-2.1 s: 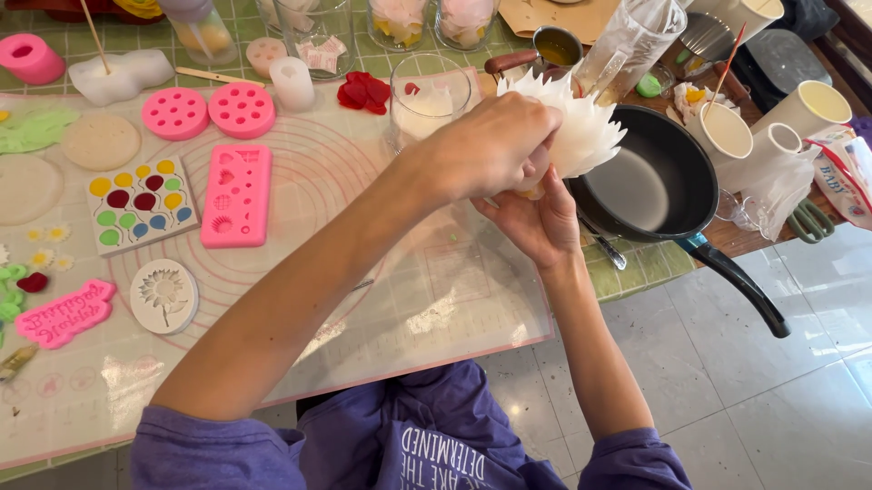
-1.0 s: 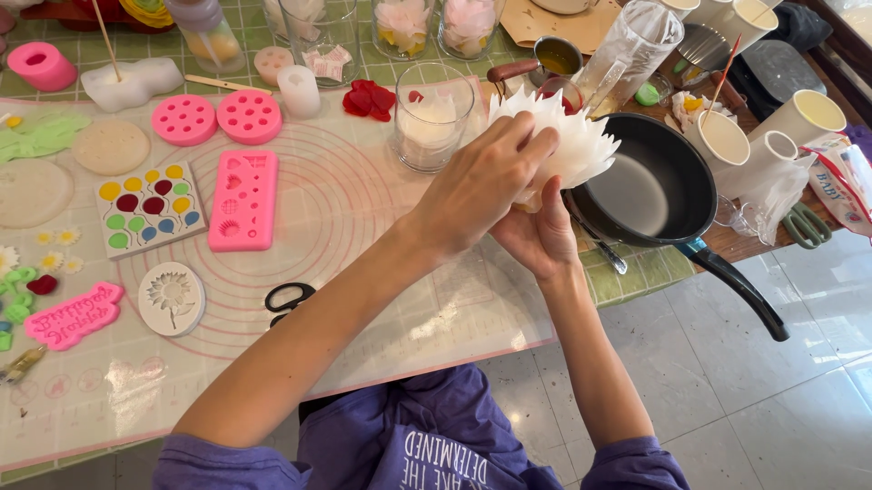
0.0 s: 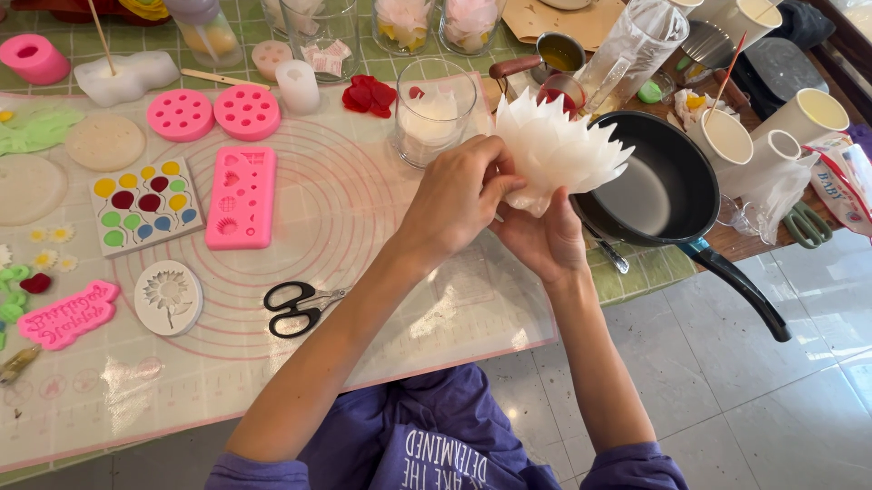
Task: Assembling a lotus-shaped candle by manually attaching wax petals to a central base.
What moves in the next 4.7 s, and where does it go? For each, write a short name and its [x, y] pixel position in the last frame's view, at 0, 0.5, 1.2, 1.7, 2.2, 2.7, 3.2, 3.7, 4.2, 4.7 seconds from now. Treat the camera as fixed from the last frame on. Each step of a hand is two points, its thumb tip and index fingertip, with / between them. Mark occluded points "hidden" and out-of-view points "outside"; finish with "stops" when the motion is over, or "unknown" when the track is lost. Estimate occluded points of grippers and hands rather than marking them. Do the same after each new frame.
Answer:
white wax lotus candle: [557, 148] [555, 154] [559, 153] [560, 152] [568, 152] [562, 154] [568, 146] [561, 125] [548, 126] [528, 141]
left hand: [521, 182]/[502, 176] [528, 189]/[512, 178] [529, 188]/[500, 166] [521, 188]/[508, 159] [523, 179]/[522, 160] [522, 192]/[513, 174] [517, 174]/[519, 165] [524, 180]/[526, 168] [518, 182]/[512, 165] [497, 192]/[505, 176]
right hand: [567, 191]/[516, 149] [546, 194]/[518, 157] [554, 197]/[529, 148] [544, 195]/[525, 151] [546, 189]/[538, 153] [539, 198]/[523, 158] [557, 192]/[526, 145] [559, 168]/[519, 135] [544, 164]/[510, 140] [526, 172]/[482, 165]

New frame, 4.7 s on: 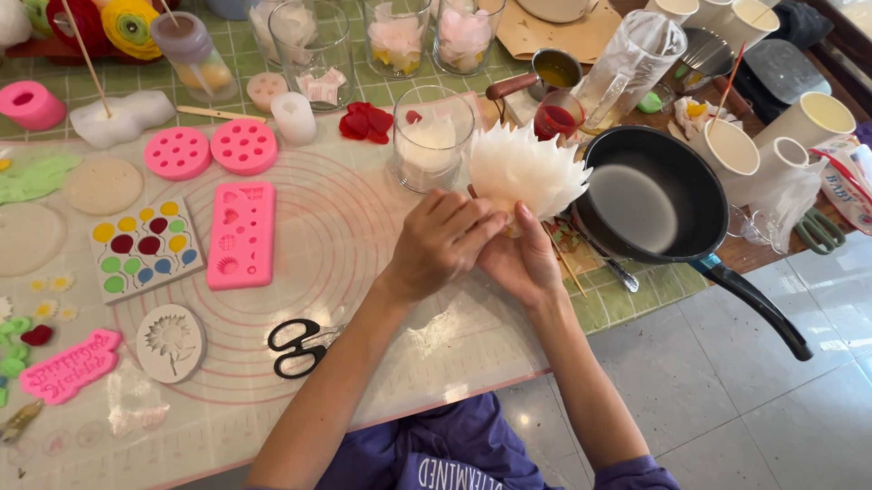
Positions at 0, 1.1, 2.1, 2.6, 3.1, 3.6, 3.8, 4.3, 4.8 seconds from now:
left hand: [494, 230]/[502, 213] [477, 232]/[488, 209] [475, 228]/[476, 216] [472, 225]/[482, 206] [481, 224]/[493, 203] [487, 230]/[491, 208] [487, 226]/[488, 205] [485, 225]/[488, 208] [481, 229]/[487, 212]
right hand: [524, 202]/[478, 195] [514, 208]/[479, 193] [510, 208]/[475, 197] [518, 206]/[483, 190] [516, 219]/[484, 194] [516, 226]/[482, 179] [521, 230]/[476, 192] [515, 229]/[482, 182] [516, 225]/[473, 185]

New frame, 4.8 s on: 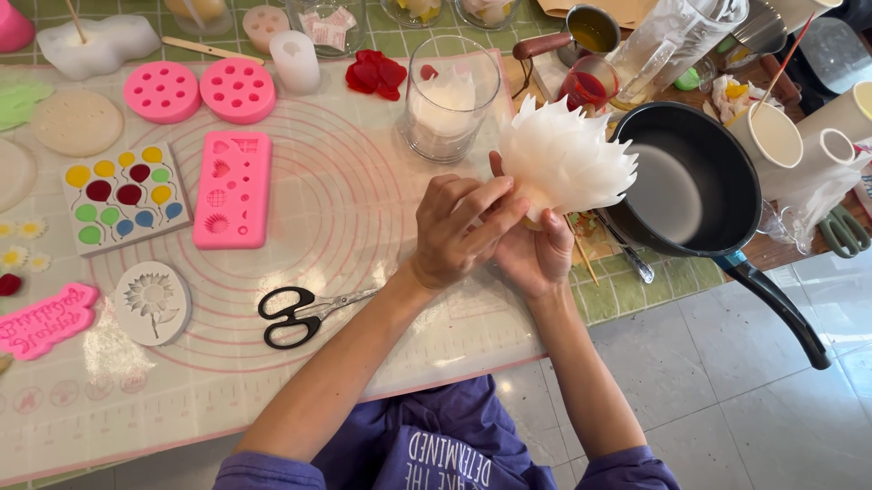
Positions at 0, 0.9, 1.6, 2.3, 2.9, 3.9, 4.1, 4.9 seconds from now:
left hand: [512, 216]/[524, 200] [516, 232]/[534, 209] [529, 231]/[533, 197] [514, 215]/[522, 200] [534, 221]/[518, 206] [534, 235]/[510, 184] [524, 221]/[503, 183] [523, 211]/[508, 164]
right hand: [549, 214]/[501, 163] [552, 213]/[486, 167] [558, 203]/[500, 164] [546, 207]/[485, 167] [546, 206]/[501, 176] [555, 224]/[504, 168] [555, 224]/[500, 165] [557, 227]/[514, 177]

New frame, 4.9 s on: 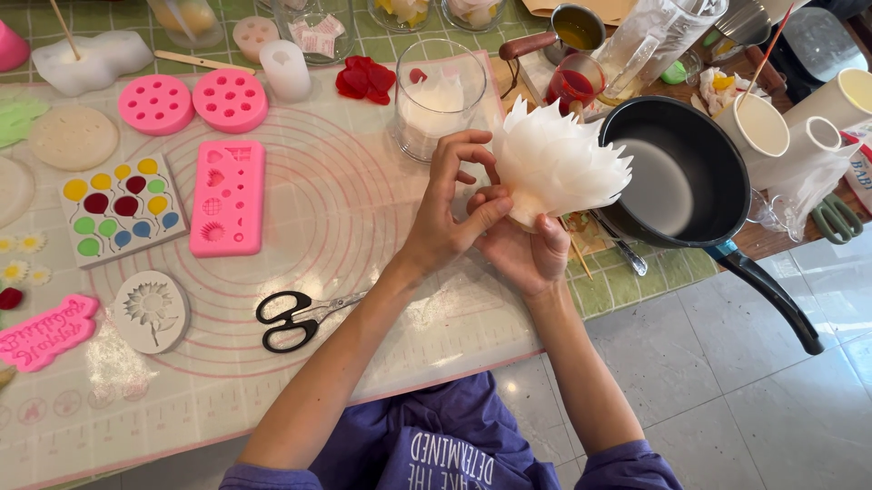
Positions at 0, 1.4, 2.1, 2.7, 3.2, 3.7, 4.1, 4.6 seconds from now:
white wax lotus candle: [556, 159] [787, 172] [735, 166] [599, 147] [556, 155] [559, 155] [568, 153] [558, 172]
left hand: [507, 205]/[490, 160] [572, 224]/[569, 218] [606, 198]/[597, 185] [525, 225]/[547, 199] [489, 215]/[507, 193] [487, 214]/[506, 195] [506, 227]/[503, 181] [503, 206]/[497, 180]
right hand: [542, 220]/[499, 173] [745, 239]/[681, 155] [714, 229]/[635, 155] [581, 208]/[514, 154] [534, 207]/[496, 171] [525, 207]/[498, 166] [546, 206]/[527, 159] [517, 227]/[507, 184]

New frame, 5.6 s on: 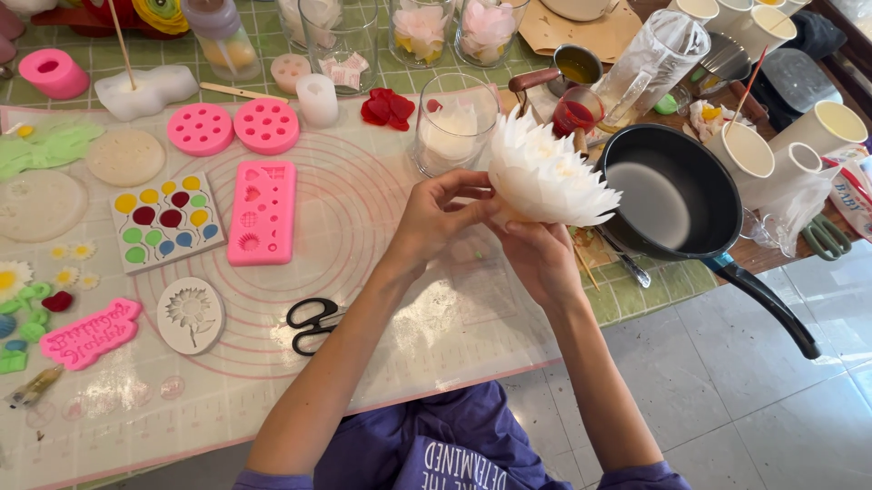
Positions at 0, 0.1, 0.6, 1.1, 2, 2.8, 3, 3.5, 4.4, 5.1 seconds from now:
white wax lotus candle: [548, 174] [550, 173] [570, 179] [582, 185] [574, 196] [552, 178] [551, 168] [543, 163] [551, 159] [589, 168]
left hand: [495, 204]/[497, 182] [492, 203]/[496, 180] [513, 219]/[518, 183] [532, 228]/[504, 183] [524, 237]/[479, 194] [504, 217]/[468, 177] [503, 212]/[456, 173] [506, 214]/[457, 174] [490, 190]/[479, 165] [551, 238]/[542, 220]
right hand: [513, 226]/[501, 182] [515, 224]/[509, 178] [518, 223]/[526, 186] [548, 245]/[525, 165] [541, 268]/[505, 186] [518, 254]/[498, 175] [514, 240]/[503, 180] [507, 230]/[497, 178] [527, 215]/[523, 169] [579, 220]/[523, 179]

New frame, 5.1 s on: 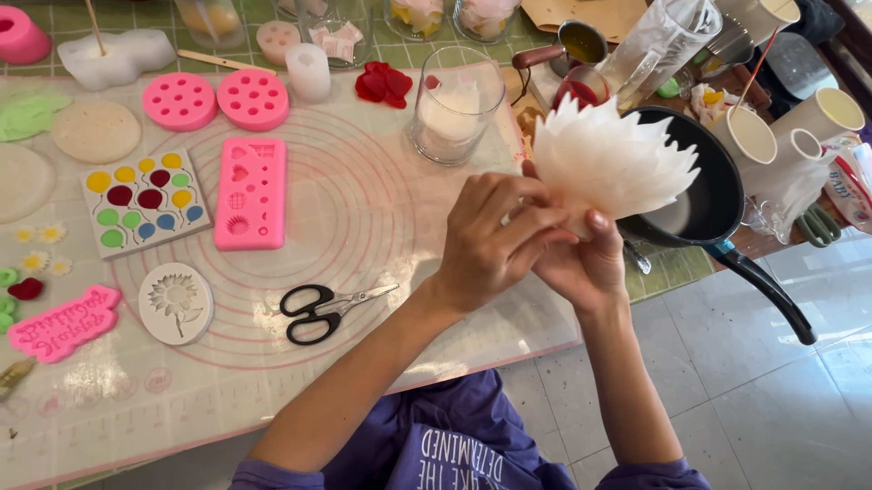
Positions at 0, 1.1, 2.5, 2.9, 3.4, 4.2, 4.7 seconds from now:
white wax lotus candle: [608, 162] [616, 186] [632, 192] [587, 158] [569, 131] [547, 121] [541, 120]
left hand: [569, 234]/[562, 216] [574, 289]/[534, 215] [562, 265]/[530, 205] [546, 232]/[515, 187] [494, 184]/[502, 168] [475, 184]/[488, 167] [472, 173]/[466, 154]
right hand: [594, 215]/[532, 171] [597, 253]/[538, 183] [603, 271]/[536, 172] [576, 212]/[509, 155] [564, 202]/[514, 145] [521, 181]/[504, 136] [511, 194]/[503, 121]

